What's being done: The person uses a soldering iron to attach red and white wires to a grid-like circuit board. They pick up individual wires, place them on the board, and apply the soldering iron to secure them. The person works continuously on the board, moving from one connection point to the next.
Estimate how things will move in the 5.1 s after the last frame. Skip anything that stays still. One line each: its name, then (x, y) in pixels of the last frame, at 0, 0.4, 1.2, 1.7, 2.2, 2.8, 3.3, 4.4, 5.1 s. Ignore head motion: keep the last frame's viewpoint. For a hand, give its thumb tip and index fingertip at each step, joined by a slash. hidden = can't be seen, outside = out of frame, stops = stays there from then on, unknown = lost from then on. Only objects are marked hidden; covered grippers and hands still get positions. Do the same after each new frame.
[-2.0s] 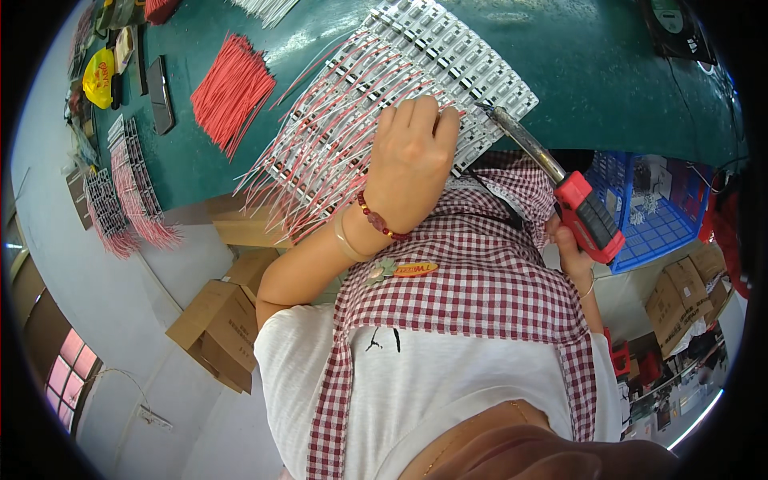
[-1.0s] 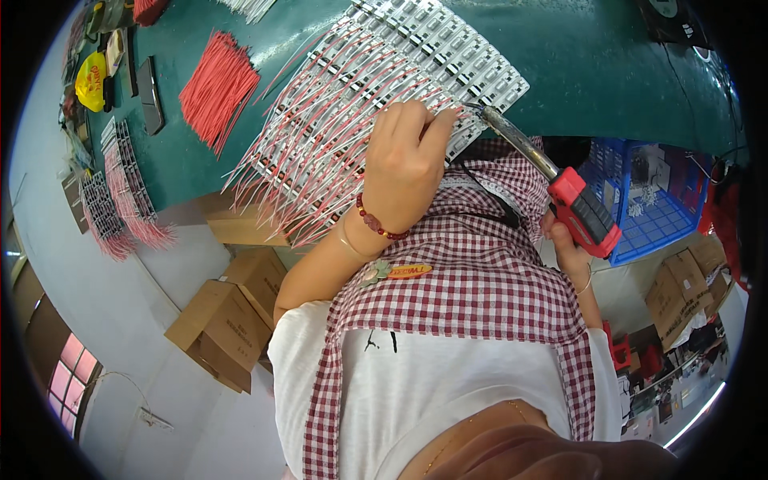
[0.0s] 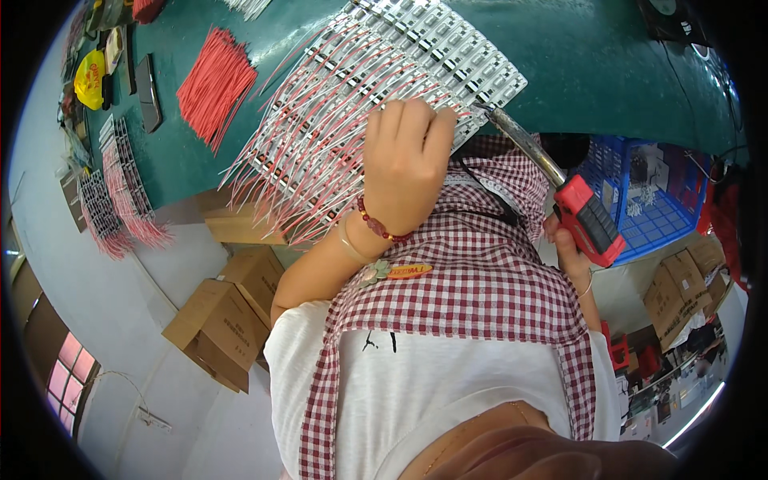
red soldering gun: (576, 204) (570, 207) (579, 214) (573, 214) (574, 212) (577, 216) (570, 215) (561, 205) (559, 202)
left hand: (439, 126)/(449, 116) (448, 131)/(461, 120) (456, 132)/(457, 131) (457, 127)/(457, 129) (457, 125)/(456, 127) (456, 126)/(456, 126) (457, 125)/(455, 124) (449, 111)/(443, 111) unknown

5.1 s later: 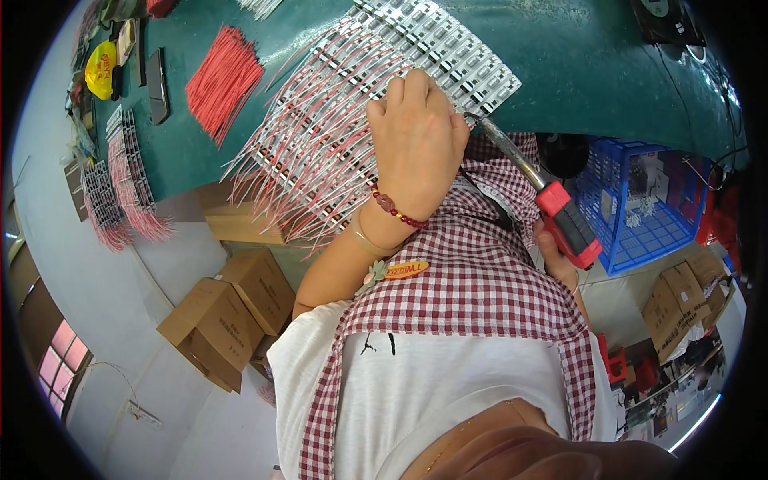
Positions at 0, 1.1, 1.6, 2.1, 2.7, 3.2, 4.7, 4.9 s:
red soldering gun: (557, 209) hidden hidden (730, 173) hidden hidden (709, 163) (675, 157)
circuit board panel with red and white wires: hidden (392, 110) (374, 92) (77, 163) (49, 218) (121, 172) (118, 179) (118, 179)
white circuit board panel: hidden hidden hidden hidden hidden hidden (399, 35) (425, 69)
right hand: (534, 233)/(540, 219) (729, 130)/(722, 127) (729, 139)/(721, 127) (725, 159)/(719, 142) (735, 152)/(728, 130) unknown

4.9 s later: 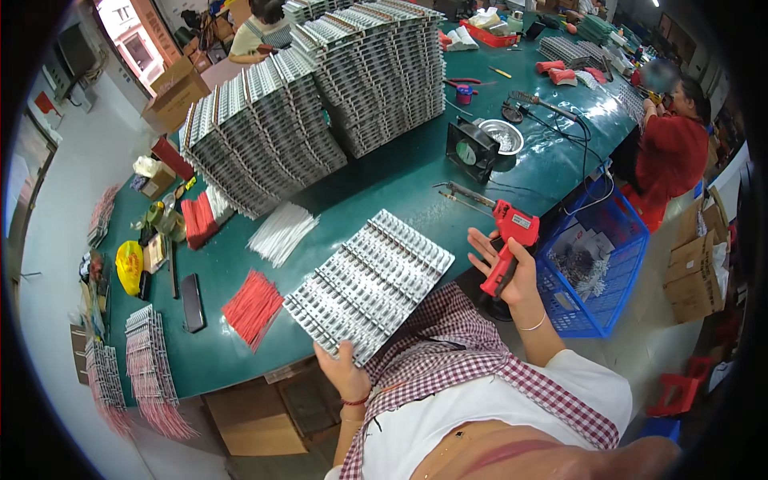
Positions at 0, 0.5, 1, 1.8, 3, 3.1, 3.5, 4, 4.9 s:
red soldering gun: (512, 224) (476, 216) (488, 219) (497, 212) (499, 214) (496, 212) (501, 214) stops
white circuit board panel: (368, 286) (368, 264) (367, 279) (373, 273) stops
small bunch of white wires: hidden hidden hidden hidden (263, 230) (267, 238) (289, 231) (276, 224) (285, 227)
left hand: (347, 342)/(324, 325) (393, 325)/(384, 298) (406, 332)/(389, 305) (296, 225)/(290, 224) (258, 219)/(270, 215) (262, 227)/(273, 224) (305, 235)/(297, 233) (287, 225)/(283, 225) (275, 221)/(281, 222)
right hand: (512, 239)/(493, 235) (471, 228)/(459, 227) (483, 228)/(468, 227) (489, 225)/(479, 221) (492, 225)/(482, 223) (489, 224)/(479, 222) (496, 227)/(486, 225) unknown

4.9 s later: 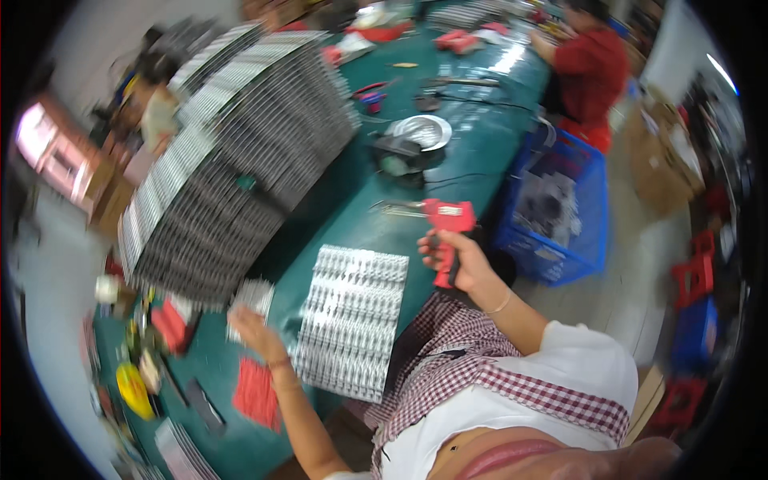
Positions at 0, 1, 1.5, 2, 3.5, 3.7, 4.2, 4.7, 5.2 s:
red soldering gun: (446, 217) (432, 224) (368, 282) (384, 294) (407, 270) (399, 252) (365, 317) (361, 342) (368, 347)
white circuit board panel: (350, 320) (350, 320) (350, 320) (350, 320) (347, 334) (339, 325) (328, 333) stops
small bunch of white wires: (245, 314) (265, 324) (360, 333) (374, 340) (329, 417) (337, 416) (296, 428) (297, 417) (298, 418)
left hand: (234, 314)/(240, 311) (265, 319)/(273, 313) (360, 333)/(367, 329) (375, 340)/(380, 349) (342, 397)/(336, 393) (350, 395)/(345, 391) (301, 409)/(293, 399) (302, 402)/(292, 390) (301, 402)/(291, 390)
right hand: (437, 233)/(426, 235) (420, 243)/(410, 245) (366, 316)/(370, 318) (384, 329)/(378, 327) (407, 281)/(396, 281) (399, 266)/(387, 267) (366, 335)/(367, 327) (373, 370)/(373, 360) (377, 375)/(371, 363)

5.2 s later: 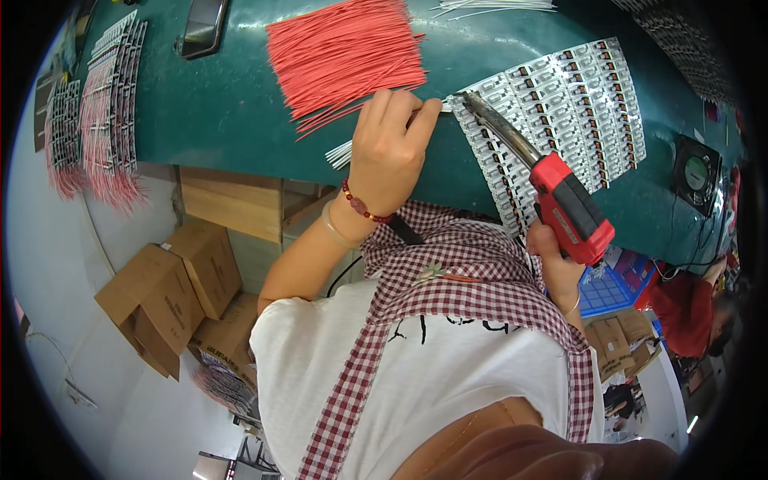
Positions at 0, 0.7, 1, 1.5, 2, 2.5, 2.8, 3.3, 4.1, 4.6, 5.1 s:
red soldering gun: (565, 204) (554, 198) (568, 203) (559, 202) (565, 205) (560, 201) (570, 197) (636, 222) (652, 266) (676, 216) (681, 209)
small bunch of white wires: (384, 132) (382, 129) (382, 129) (382, 128) (381, 129) (382, 128) (383, 128) (360, 126) (569, 298) (597, 282) (592, 283)
left hand: (416, 121)/(436, 101) (417, 120)/(436, 101) (418, 119)/(436, 100) (418, 119)/(436, 100) (420, 119)/(436, 101) (420, 117)/(436, 100) (420, 117)/(435, 100) (407, 118)/(415, 110) (588, 303)/(598, 307) (587, 283)/(604, 291) (583, 278)/(599, 288)
right hand: (530, 225)/(537, 205) (525, 225)/(530, 206) (532, 222)/(537, 210) (522, 227)/(528, 212) (523, 231)/(528, 218) (525, 225)/(537, 201) (541, 220)/(547, 195) (631, 248)/(598, 202) (593, 244)/(611, 229) (675, 372)/(682, 348) (648, 401)/(650, 395)

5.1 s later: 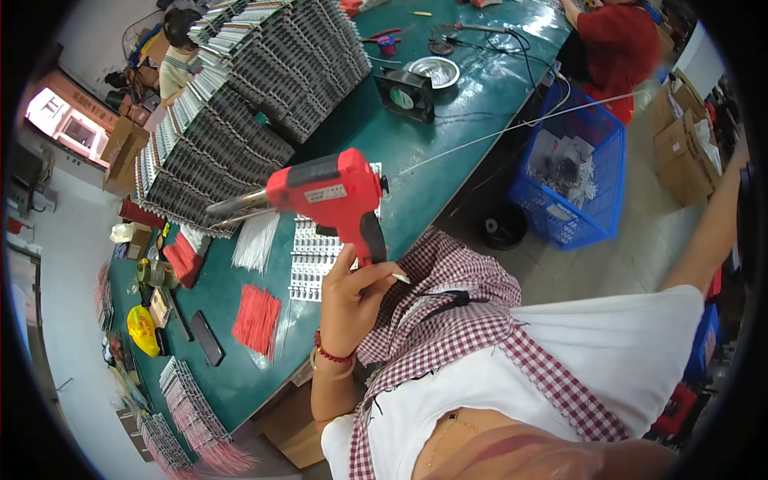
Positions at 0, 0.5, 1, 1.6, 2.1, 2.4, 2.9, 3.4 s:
red soldering gun: (329, 192) (439, 182) (363, 240) (311, 285) (294, 283) (330, 271) (360, 237) (374, 256)
small bunch of white wires: (390, 276) (334, 318) (298, 343) (373, 351) (374, 327) (347, 331) (309, 336) hidden
thin silver solder wire: (510, 127) hidden hidden (367, 293) (427, 246) hidden hidden hidden
left hand: (385, 283)/(394, 271) (457, 276)/(456, 267) (305, 337)/(303, 331) (370, 338)/(370, 336) (374, 322)/(379, 316) (391, 318)/(400, 310) (319, 333)/(317, 328) unknown
right hand: (688, 98)/(685, 95) (467, 231)/(412, 219) (371, 275)/(358, 259) (325, 316)/(321, 278) (409, 261)/(409, 207) (414, 297)/(396, 262) (364, 265)/(355, 253) (377, 284)/(378, 273)

